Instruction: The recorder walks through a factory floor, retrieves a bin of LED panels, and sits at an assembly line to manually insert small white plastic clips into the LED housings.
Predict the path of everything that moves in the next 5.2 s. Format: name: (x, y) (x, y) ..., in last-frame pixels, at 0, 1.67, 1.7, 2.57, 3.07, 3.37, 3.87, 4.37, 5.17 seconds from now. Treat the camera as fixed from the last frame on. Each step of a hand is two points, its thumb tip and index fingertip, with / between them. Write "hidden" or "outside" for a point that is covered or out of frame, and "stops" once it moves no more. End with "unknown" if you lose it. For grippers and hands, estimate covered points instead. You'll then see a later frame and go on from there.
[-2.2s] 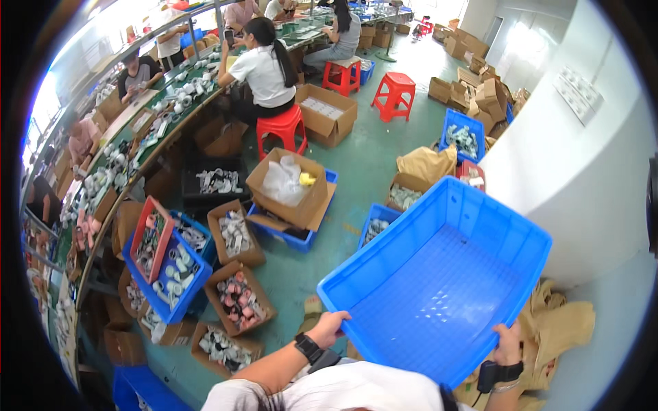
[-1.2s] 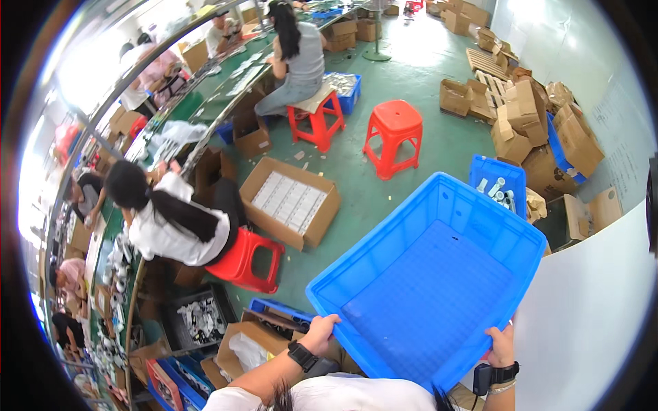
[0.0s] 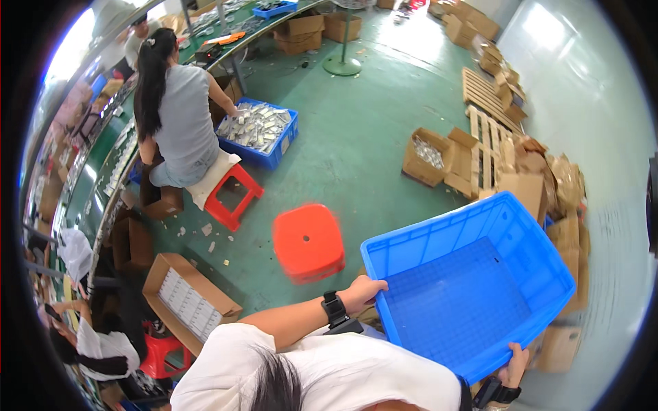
empty blue plastic bin: (465, 286) (385, 119) (386, 119) (390, 117) (362, 96) (347, 92) (308, 64) (249, 99) (246, 146)
blue bin full of LED panels: (258, 130) (258, 130) (258, 130) (280, 145) (286, 150) (287, 150) (287, 159) (327, 185) (340, 190)
left hand: (387, 286)/(386, 289) (329, 199)/(332, 207) (328, 198)/(330, 205) (315, 193)/(315, 197) (321, 197)/(322, 200) (325, 194)/(327, 199) (339, 199)/(341, 207) (395, 210)/(395, 216) (405, 202)/(407, 209)
right hand: (509, 347)/(512, 337) (425, 106)/(427, 108) (424, 106)/(425, 108) (427, 97)/(430, 100) (394, 71)/(397, 73) (373, 63)/(377, 64) (330, 34)/(331, 35) (269, 70)/(269, 70) (291, 125)/(287, 128)

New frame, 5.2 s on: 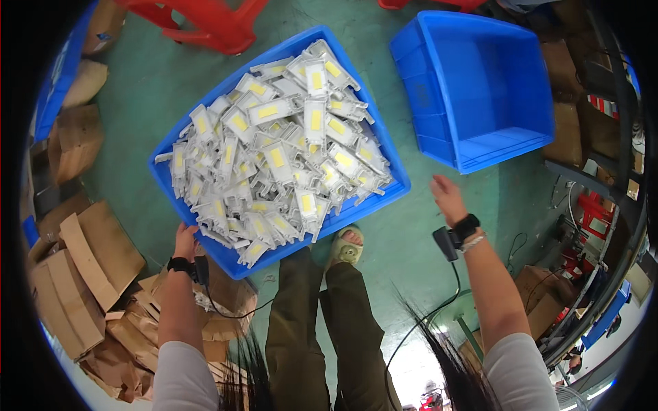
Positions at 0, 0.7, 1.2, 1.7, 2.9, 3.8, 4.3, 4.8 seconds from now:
blue bin full of LED panels: (278, 152) (279, 158) (293, 169) (301, 157) (269, 166) stops
left hand: (197, 220)/(195, 214) (186, 206)/(204, 204) (198, 206)/(216, 204) (204, 198)/(217, 201) (235, 212)/(224, 192) (267, 260)/(256, 235) (255, 260)/(244, 241) (220, 373)/(208, 362)
right hand: (440, 180)/(441, 171) (393, 136)/(403, 145) (406, 150)/(415, 158) (431, 141)/(436, 148) (264, 239)/(245, 212) (280, 250)/(258, 238) (290, 250)/(278, 240) (373, 349)/(381, 331)

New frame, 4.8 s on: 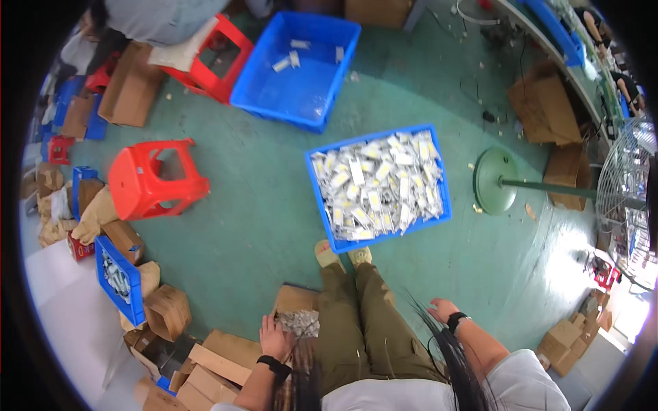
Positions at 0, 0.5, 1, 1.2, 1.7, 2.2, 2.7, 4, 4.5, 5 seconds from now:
left hand: (288, 332)/(280, 320) (250, 336)/(245, 330) (172, 293)/(174, 294) (151, 240)/(156, 242) (100, 135)/(107, 136) (87, 80)/(91, 80) (99, 42)/(103, 43) outside outside outside
right hand: (425, 309)/(429, 300) (378, 256)/(385, 246) (260, 213)/(267, 200) (262, 157)/(274, 150) (150, 63)/(159, 61) (113, 63)/(118, 63) (114, 37)/(119, 37) outside outside outside

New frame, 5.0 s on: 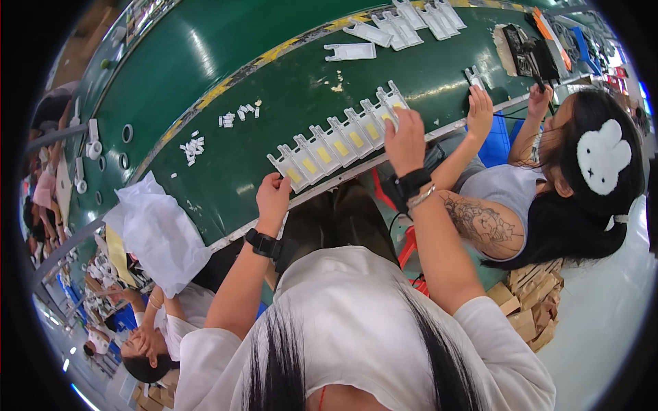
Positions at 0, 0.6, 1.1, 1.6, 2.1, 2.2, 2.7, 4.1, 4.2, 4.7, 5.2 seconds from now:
row of white LED housings: (340, 144) (345, 150) (341, 140) (341, 130) stops
small white plastic clip: hidden hidden hidden hidden hidden hidden (313, 145) (398, 95) stops
left hand: (286, 179)/(280, 175) (292, 180)/(284, 181) (283, 161)/(275, 163) (253, 136)/(250, 131) (274, 116)/(269, 115) (269, 110)/(264, 109) (305, 137)/(313, 137) (356, 172)/(360, 169) (356, 176)/(361, 173) (356, 187)/(360, 180) (378, 184)/(382, 178)
right hand: (386, 123)/(392, 114) (401, 122)/(401, 118) (400, 121)/(403, 118) (390, 121)/(392, 113) (343, 161)/(344, 152) (342, 162)/(342, 153) (318, 149)/(314, 135) (407, 99)/(402, 95) (406, 100)/(401, 97) (410, 106)/(403, 97) (434, 110)/(402, 91)

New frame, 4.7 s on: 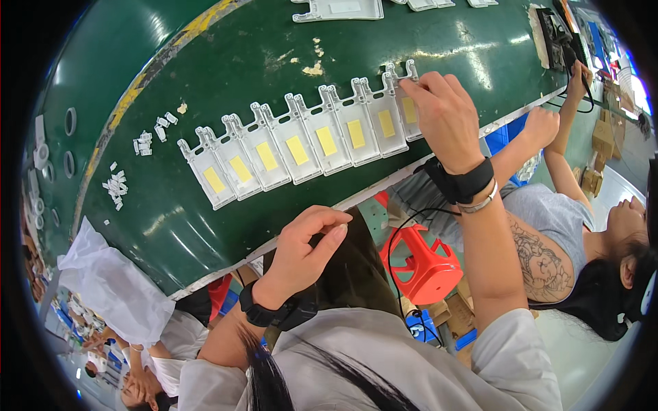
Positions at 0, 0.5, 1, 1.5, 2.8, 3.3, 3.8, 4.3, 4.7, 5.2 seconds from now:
small white plastic clip: (400, 82) (404, 76) (403, 73) (400, 67) (402, 78) (405, 80) (392, 80) hidden hidden hidden
small white plastic clip: hidden hidden hidden hidden hidden hidden hidden (179, 136) (191, 117) (366, 151)
left hand: (341, 230)/(346, 218) (375, 229)/(380, 217) (364, 233)/(370, 222) (397, 171)/(404, 153) (404, 159)/(411, 135) (406, 158)/(412, 135) (401, 161)/(401, 141) (173, 143)/(166, 131) (180, 125)/(176, 121) (352, 157)/(358, 152)
right hand: (418, 99)/(407, 85) (452, 105)/(406, 75) (455, 105)/(403, 72) (440, 101)/(404, 71) (420, 93)/(418, 83) (420, 97)/(427, 97) (413, 107)/(403, 88) (446, 163)/(441, 150) (415, 197)/(398, 178) (391, 163)/(387, 141)

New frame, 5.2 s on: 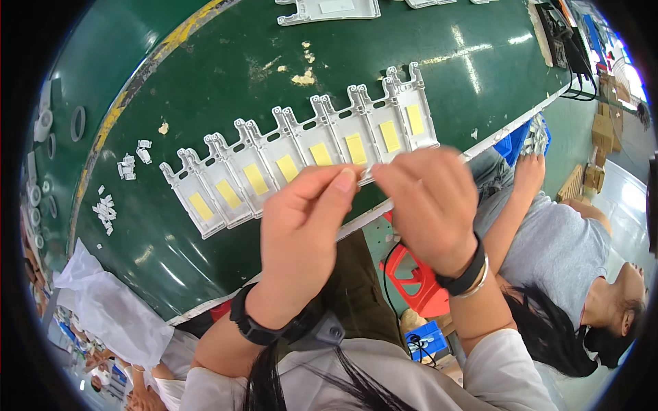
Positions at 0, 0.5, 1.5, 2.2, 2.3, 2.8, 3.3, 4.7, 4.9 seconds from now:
small white plastic clip: (366, 174) (379, 106) hidden hidden hidden hidden hidden hidden hidden
small white plastic clip: hidden hidden (151, 163) (309, 263) (303, 258) (349, 139) (355, 131) hidden hidden
left hand: (350, 181)/(357, 175) (374, 197)/(381, 172) (154, 170)/(147, 161) (288, 241)/(288, 237) (296, 233)/(301, 228) (336, 217)/(331, 194) (355, 203)/(353, 179) (329, 219)/(337, 203) (395, 243)/(392, 226)
right hand: (394, 187)/(390, 162) (398, 116)/(392, 112) (440, 159)/(432, 142) (327, 268)/(299, 257) (330, 265)/(303, 251) (366, 148)/(355, 138) (366, 137)/(364, 128) (367, 181)/(358, 176) (411, 185)/(409, 180)

